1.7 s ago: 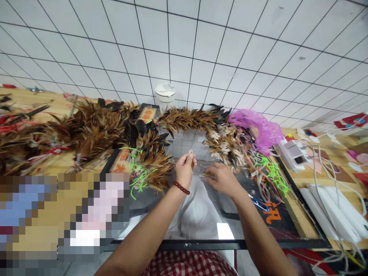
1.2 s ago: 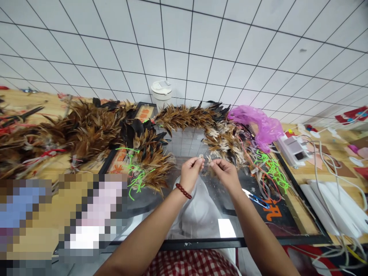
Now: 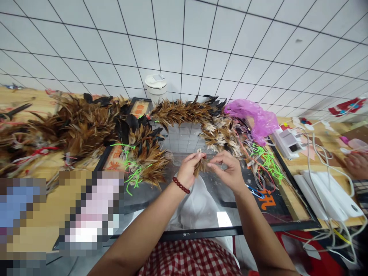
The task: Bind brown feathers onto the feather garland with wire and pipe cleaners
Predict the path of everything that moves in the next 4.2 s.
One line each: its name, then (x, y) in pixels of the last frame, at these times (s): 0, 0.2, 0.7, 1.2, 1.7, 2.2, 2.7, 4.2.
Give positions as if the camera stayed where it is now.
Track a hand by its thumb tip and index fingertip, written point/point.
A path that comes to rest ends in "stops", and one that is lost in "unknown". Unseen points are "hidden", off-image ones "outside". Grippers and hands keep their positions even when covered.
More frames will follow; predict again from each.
small bunch of brown feathers: (200, 164) (197, 164) (195, 163) (205, 165) (205, 166) (205, 174) (199, 160) (191, 158)
left hand: (203, 154)/(204, 155) (202, 153)/(203, 154) (197, 150)/(198, 153) (211, 159)/(210, 165) (212, 159)/(210, 168) (214, 163)/(215, 171) (201, 152)/(202, 156) (193, 149)/(194, 153)
right hand: (209, 163)/(208, 162) (204, 167)/(202, 166) (210, 163)/(211, 167) (214, 156)/(211, 152) (214, 159)/(211, 153) (212, 161)/(213, 165) (219, 164)/(218, 164) (208, 159)/(207, 161)

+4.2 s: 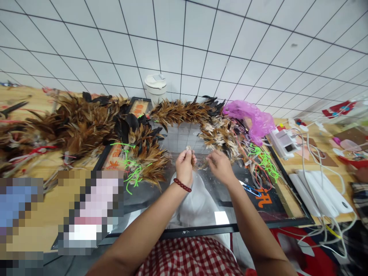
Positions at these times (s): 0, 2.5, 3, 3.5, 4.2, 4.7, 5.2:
small bunch of brown feathers: (191, 157) (196, 160) (192, 158) (188, 155) (199, 162) (201, 163) (202, 165)
left hand: (193, 148)/(194, 153) (197, 154)/(199, 157) (193, 149)/(194, 154) (189, 146)/(190, 151) (203, 152)/(203, 153) (205, 154)/(205, 158) (209, 157)/(208, 162)

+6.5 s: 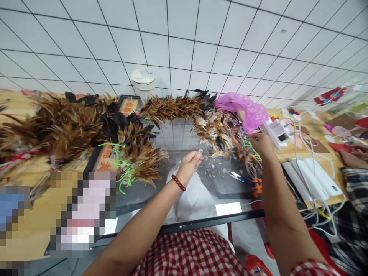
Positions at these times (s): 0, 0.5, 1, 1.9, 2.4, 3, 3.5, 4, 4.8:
small bunch of brown feathers: (198, 157) (198, 158) (199, 157) (205, 166) (202, 161) (197, 159) (195, 157) (200, 160) (203, 161)
neon green tie: hidden (258, 137) (228, 150) (209, 163) (205, 158) (201, 155) (191, 151) (202, 154) (204, 158)
left hand: (203, 153)/(201, 160) (204, 153)/(202, 160) (203, 153)/(201, 159) (214, 165)/(209, 172) (208, 157)/(207, 164) (202, 154)/(203, 161) (198, 149)/(199, 154) (204, 155)/(204, 160) (206, 162)/(206, 171)
right hand: (248, 139)/(246, 138) (257, 139)/(255, 139) (235, 149)/(231, 149) (204, 156)/(202, 161) (209, 161)/(207, 164) (209, 153)/(207, 153) (200, 157)/(201, 159) (208, 153)/(207, 153) (208, 157)/(204, 154)

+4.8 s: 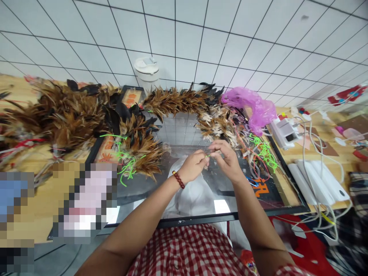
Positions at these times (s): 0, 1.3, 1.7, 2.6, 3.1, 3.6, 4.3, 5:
small bunch of brown feathers: (205, 157) (200, 145) (202, 147) (213, 149) (211, 150) (144, 154) hidden hidden
neon green tie: (207, 154) (201, 151) (204, 154) (204, 153) (203, 157) (130, 159) hidden hidden
left hand: (209, 159)/(208, 168) (199, 151)/(206, 149) (202, 152)/(207, 151) (199, 150)/(198, 153) (200, 149)/(199, 151) unknown
right hand: (211, 154)/(207, 151) (204, 156)/(203, 156) (208, 153)/(205, 151) (210, 154)/(210, 156) (212, 151)/(213, 146) (143, 148)/(141, 151) (226, 140)/(225, 137) (211, 147)/(209, 148)

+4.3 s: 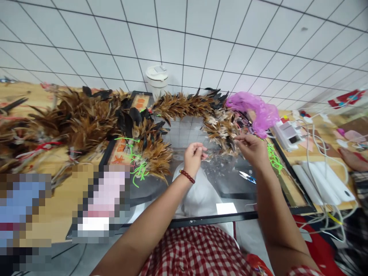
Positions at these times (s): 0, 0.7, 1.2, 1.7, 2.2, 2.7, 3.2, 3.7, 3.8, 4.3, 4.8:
small bunch of brown feathers: hidden (216, 148) (218, 142) (211, 150) (201, 147) (198, 152) (203, 152) (202, 150) (202, 150) (205, 154) (210, 160)
left hand: (203, 146)/(201, 146) (200, 144)/(198, 143) (196, 142)/(194, 142) (207, 147)/(209, 145) (199, 140)/(197, 143) (202, 142)/(198, 143) (206, 144)/(203, 146) (200, 141)/(198, 144) (199, 141)/(197, 144) (209, 144)/(205, 148) (215, 150)/(213, 153)
right hand: (233, 141)/(232, 139) (219, 149)/(216, 149) (219, 147)/(216, 149) (212, 149)/(210, 153) (221, 145)/(219, 147) (211, 147)/(211, 149) (209, 152)/(208, 151) (221, 144)/(217, 143) (223, 139)/(219, 136) (213, 145)/(209, 141) (214, 145)/(214, 148)

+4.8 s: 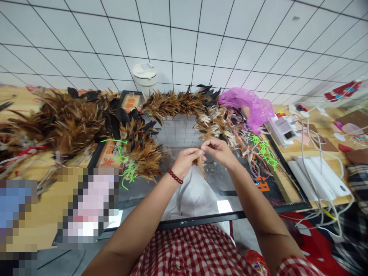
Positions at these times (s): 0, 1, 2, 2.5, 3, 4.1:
small bunch of brown feathers: (200, 159) (190, 151) (193, 151) (197, 155) (199, 158) (193, 153)
left hand: (204, 150)/(203, 153) (192, 142)/(190, 145) (196, 144)/(194, 146) (201, 147)/(199, 148) (205, 151)/(203, 152) (195, 144)/(195, 145)
right hand: (204, 145)/(205, 148) (208, 140)/(202, 139) (196, 151)/(200, 150) (200, 149)/(200, 149) (203, 149)/(202, 146) (229, 136)/(229, 135)

